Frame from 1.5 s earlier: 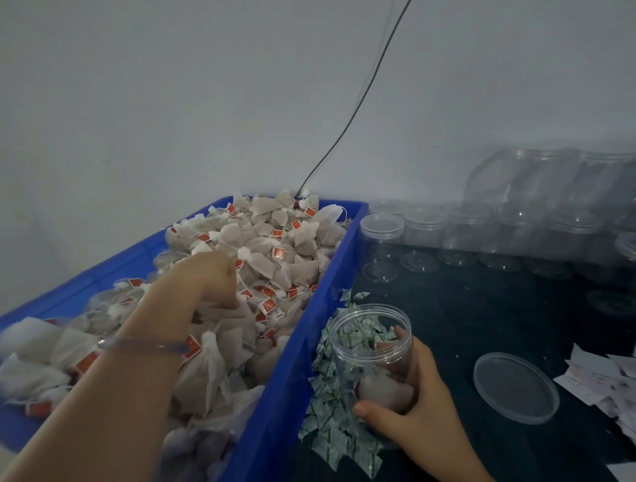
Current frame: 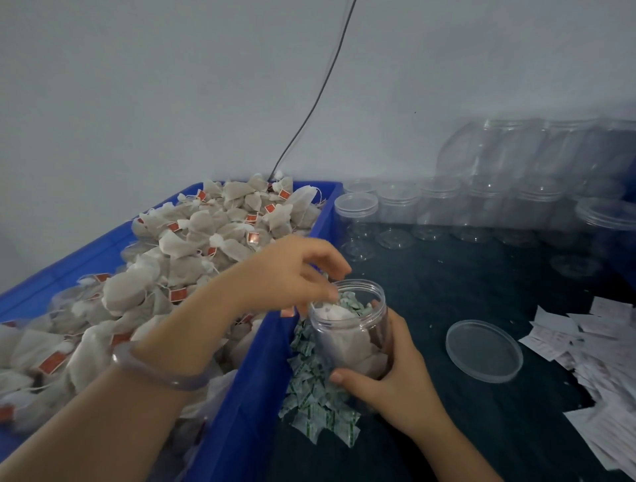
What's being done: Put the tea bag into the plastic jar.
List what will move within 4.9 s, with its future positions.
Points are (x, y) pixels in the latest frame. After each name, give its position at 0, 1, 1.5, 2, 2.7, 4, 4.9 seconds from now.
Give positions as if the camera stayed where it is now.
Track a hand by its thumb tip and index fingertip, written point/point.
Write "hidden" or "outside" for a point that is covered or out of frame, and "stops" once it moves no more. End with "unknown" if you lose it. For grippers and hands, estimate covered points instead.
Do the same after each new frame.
white tea bag: (340, 328) (345, 324) (338, 340) (338, 341) hidden hidden hidden
white tea bag: hidden hidden hidden (214, 257) (353, 336) hidden hidden
white tea bag: hidden hidden hidden hidden hidden (334, 318) (340, 339)
left hand: (340, 292)/(352, 274) (324, 279)/(337, 271) (230, 287)/(231, 279) (219, 237)/(214, 240) (299, 242)/(312, 242) (341, 265)/(342, 269) (207, 243)/(203, 251)
right hand: (326, 385)/(359, 306) (325, 386)/(359, 302) (323, 394)/(356, 307) (323, 396)/(356, 310) (322, 397)/(355, 304) stops

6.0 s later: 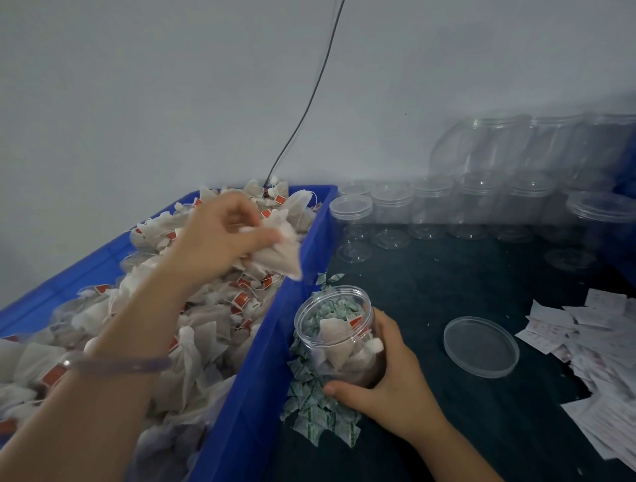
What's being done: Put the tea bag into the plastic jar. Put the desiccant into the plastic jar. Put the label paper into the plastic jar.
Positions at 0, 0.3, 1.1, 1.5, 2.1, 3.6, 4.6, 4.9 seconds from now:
clear plastic jar: (340, 343) (348, 343) (454, 344) (459, 362) (473, 363) (465, 349) stops
white tea bag: (277, 248) (356, 333) (469, 349) hidden hidden hidden hidden hidden
white label paper with red print: hidden hidden hidden hidden hidden (542, 320) (516, 293) (466, 337)
left hand: (285, 233)/(266, 227) (357, 326)/(374, 320) (361, 278)/(358, 268) (366, 338)/(359, 342) (504, 332)/(503, 326) (508, 385)/(454, 313) (509, 389)/(456, 312) (507, 384)/(451, 311)
right hand: (323, 395)/(351, 303) (323, 391)/(353, 302) (416, 398)/(457, 326) (424, 423)/(464, 343) (432, 403)/(467, 328) (529, 323)/(526, 333) (548, 299)/(529, 289) (548, 301)/(512, 295)

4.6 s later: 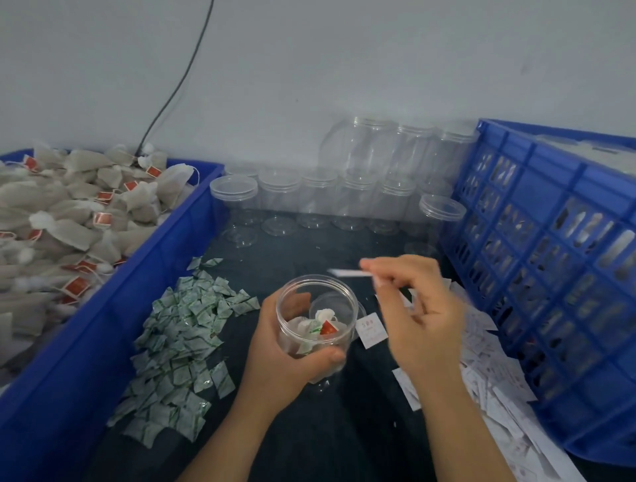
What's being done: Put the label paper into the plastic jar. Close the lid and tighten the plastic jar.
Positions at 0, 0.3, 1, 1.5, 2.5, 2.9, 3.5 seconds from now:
clear plastic jar: (316, 326) (313, 324) (277, 314) (299, 323) (298, 323) (295, 330) (298, 332)
clear round plastic lid: (338, 313) (338, 313) (335, 313) (386, 279) (301, 298) (295, 302) (293, 303)
white label paper with red print: (352, 272) (314, 315) (277, 301) (298, 311) (298, 310) hidden hidden
left hand: (341, 360)/(310, 293) (341, 355)/(307, 292) (306, 331)/(268, 281) (325, 350)/(292, 288) (324, 348)/(290, 286) (323, 340)/(287, 278) (320, 344)/(296, 289)
right hand: (375, 277)/(361, 269) (383, 280)/(357, 276) (320, 334)/(319, 327) (406, 281)/(397, 284) (287, 249)/(302, 268) (264, 270)/(259, 265) (263, 328)/(249, 279)

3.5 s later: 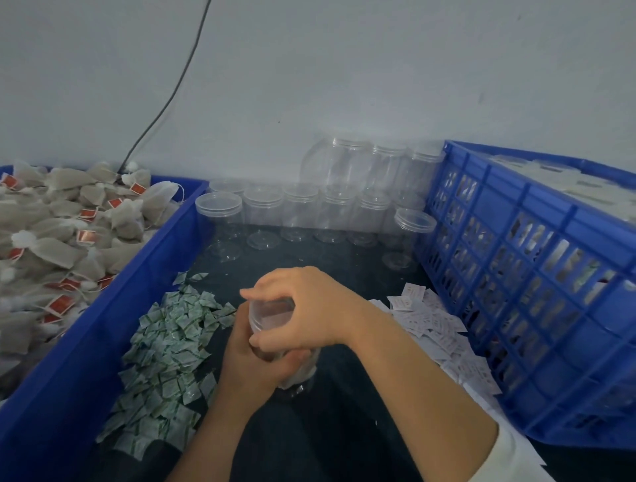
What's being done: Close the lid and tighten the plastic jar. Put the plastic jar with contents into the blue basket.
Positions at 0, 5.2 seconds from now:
clear plastic jar: (285, 340) (622, 159)
clear round plastic lid: (280, 313) outside
right hand: (253, 337)/(238, 291) (543, 172)/outside

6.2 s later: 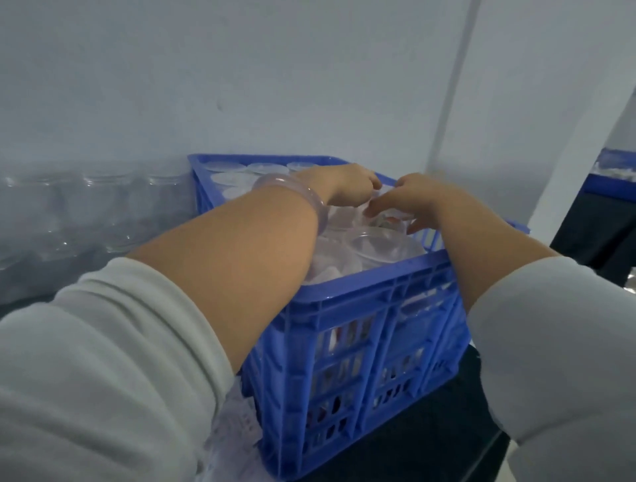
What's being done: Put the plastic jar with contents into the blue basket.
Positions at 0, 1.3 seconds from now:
left hand: (366, 193)/(369, 188) (143, 52)/(177, 17)
right hand: (362, 217)/(385, 202) (174, 44)/(166, 22)

